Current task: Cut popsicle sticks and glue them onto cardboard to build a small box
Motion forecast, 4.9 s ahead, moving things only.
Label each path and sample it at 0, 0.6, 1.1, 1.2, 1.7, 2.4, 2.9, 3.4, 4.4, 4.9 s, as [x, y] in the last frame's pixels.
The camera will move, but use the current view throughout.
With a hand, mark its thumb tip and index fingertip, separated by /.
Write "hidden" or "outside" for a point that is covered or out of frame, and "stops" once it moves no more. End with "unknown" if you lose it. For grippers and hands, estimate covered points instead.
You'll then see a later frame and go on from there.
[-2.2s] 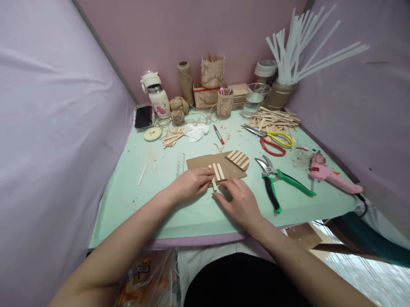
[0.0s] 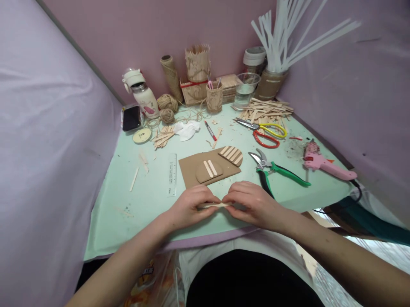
wooden popsicle stick: [216, 206] [221, 210] [214, 201] [211, 197] [213, 182] [218, 189] [218, 189] [219, 190] [227, 189] [289, 217]
green and black pruning shears: [267, 169] [267, 169] [267, 169] [267, 168] [263, 192] [246, 206] [244, 205] [243, 205] [253, 209] [310, 249]
left hand: [218, 208]/[221, 205] [224, 210]/[226, 208] [215, 200]/[218, 200] [213, 196]/[215, 195] [213, 181]/[216, 180] [224, 185]/[227, 184] [223, 185]/[226, 183] [223, 185]/[226, 183] [232, 186]/[234, 192] [290, 215]/[288, 223]
right hand: [227, 203]/[224, 206] [232, 206]/[230, 208] [252, 187]/[263, 157] [257, 188]/[276, 158] [275, 211]/[260, 187] [259, 232]/[240, 204] [255, 229]/[238, 204] [253, 229]/[237, 205] [270, 238]/[248, 219] [318, 281]/[296, 250]

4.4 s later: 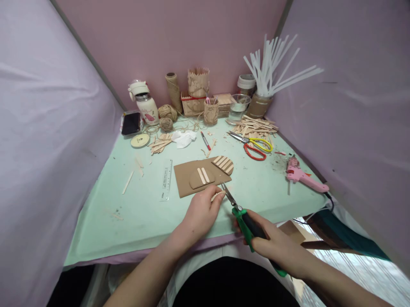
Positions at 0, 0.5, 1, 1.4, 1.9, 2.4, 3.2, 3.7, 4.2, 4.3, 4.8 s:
wooden popsicle stick: [218, 195] [272, 224] [272, 225] [241, 192] [224, 197] [226, 199] [232, 199] stops
green and black pruning shears: [240, 214] [290, 254] [294, 253] [269, 212] [243, 215] [245, 216] [256, 210] [250, 217] [251, 220] [253, 220] [253, 218]
left hand: [222, 192]/[224, 198] [273, 222]/[271, 229] [270, 220]/[270, 227] [245, 190]/[245, 194] [233, 197]/[233, 197] [234, 199]/[233, 199] [237, 197]/[235, 199] [234, 199]/[233, 200] stops
right hand: [253, 241]/[235, 223] [295, 283]/[278, 256] [294, 276]/[290, 272] [270, 243]/[259, 213] [246, 237]/[239, 206] [246, 238]/[240, 207] [260, 241]/[247, 213] [255, 242]/[243, 213] [258, 244]/[247, 221] [261, 245]/[247, 221] [263, 246]/[249, 221]

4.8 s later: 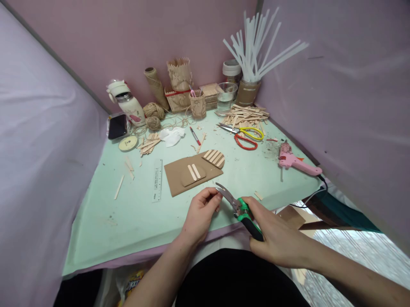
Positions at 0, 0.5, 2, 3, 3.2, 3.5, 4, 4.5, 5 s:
wooden popsicle stick: [219, 194] [220, 195] [217, 201] [236, 209] [233, 206] [231, 206] [226, 210] stops
green and black pruning shears: [242, 211] [243, 212] [248, 216] [264, 226] [259, 226] [257, 226] [257, 228] [259, 230] [260, 230]
left hand: [223, 194]/[222, 196] [223, 196]/[224, 197] [223, 202]/[227, 203] [238, 207]/[239, 211] [233, 204]/[235, 207] [230, 206]/[234, 206] [229, 208]/[234, 209] [230, 210]/[235, 213] [232, 210]/[234, 216]
right hand: [254, 237]/[240, 214] [254, 237]/[242, 218] [264, 240]/[248, 221] [283, 259]/[251, 219] [276, 258]/[248, 222] [269, 249]/[252, 226] [273, 249]/[255, 231] [278, 254]/[260, 236] [275, 253]/[262, 236]

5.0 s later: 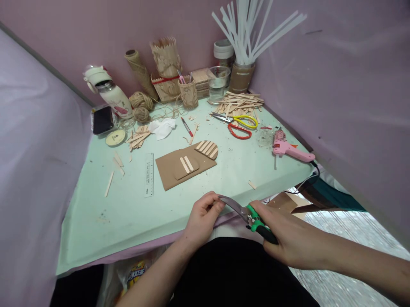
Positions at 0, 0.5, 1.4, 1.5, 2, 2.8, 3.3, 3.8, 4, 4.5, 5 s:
wooden popsicle stick: [218, 200] [208, 186] [177, 166] [178, 167] [181, 171] stops
green and black pruning shears: [253, 218] [244, 160] [238, 160] stops
left hand: [225, 201]/[228, 206] [209, 185]/[209, 185] [169, 163]/[169, 155] [170, 166]/[169, 156] [183, 181]/[179, 161] [183, 181]/[180, 162] [184, 179]/[181, 162] stops
right hand: [267, 239]/[255, 224] [240, 167]/[247, 151] [187, 173]/[180, 172] [186, 173]/[181, 172] [184, 177]/[181, 171] [183, 174]/[179, 168] [185, 176]/[178, 167] [188, 173]/[178, 166] [191, 172]/[182, 163] [197, 176]/[189, 168] [185, 177]/[181, 172]

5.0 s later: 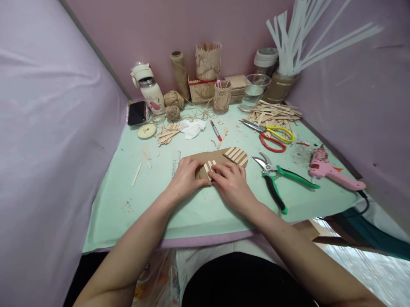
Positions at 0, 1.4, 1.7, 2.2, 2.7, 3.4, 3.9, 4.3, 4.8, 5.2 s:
wooden popsicle stick: [208, 171] [215, 171] [223, 188] [216, 179] [233, 195] [223, 196] [224, 197] [232, 195] [229, 196] [226, 198]
green and black pruning shears: [272, 172] [272, 172] [272, 172] [274, 174] [256, 211] [249, 212] [250, 214] [260, 210] [255, 214] [256, 216]
left hand: [212, 182]/[206, 165] [212, 176]/[215, 167] [222, 185]/[216, 195] [222, 181]/[218, 179] [241, 200]/[236, 195] [235, 201]/[233, 197] [236, 202]/[236, 199] [238, 199]/[235, 197] [236, 199]/[236, 198] [236, 200]/[237, 200]
right hand: [213, 180]/[208, 174] [219, 179]/[210, 177] [234, 187]/[224, 177] [274, 190]/[284, 166] [262, 232]/[252, 200] [256, 233]/[247, 201] [258, 234]/[247, 204] [263, 231]/[251, 205] [263, 234]/[250, 208] [266, 237]/[253, 216]

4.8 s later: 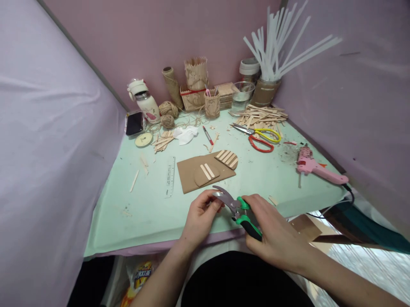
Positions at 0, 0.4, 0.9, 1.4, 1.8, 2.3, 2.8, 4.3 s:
wooden popsicle stick: [217, 196] [215, 198] [223, 198] [215, 201] [215, 202] [224, 200] [220, 197] [200, 176]
green and black pruning shears: [242, 211] [243, 213] [252, 210] [246, 215] [246, 217] [251, 211] [253, 204] [255, 169]
left hand: [223, 198]/[224, 197] [223, 199]/[225, 199] [224, 201]/[225, 201] [220, 201]/[223, 199] [220, 203]/[225, 202] [222, 200]/[225, 203] [222, 196]/[221, 197] [195, 179]/[197, 168]
right hand: [250, 230]/[238, 206] [253, 233]/[241, 213] [260, 232]/[247, 215] [255, 231]/[243, 209] [253, 232]/[243, 212] [260, 231]/[248, 217] [264, 222]/[251, 205] [207, 180]/[202, 180]

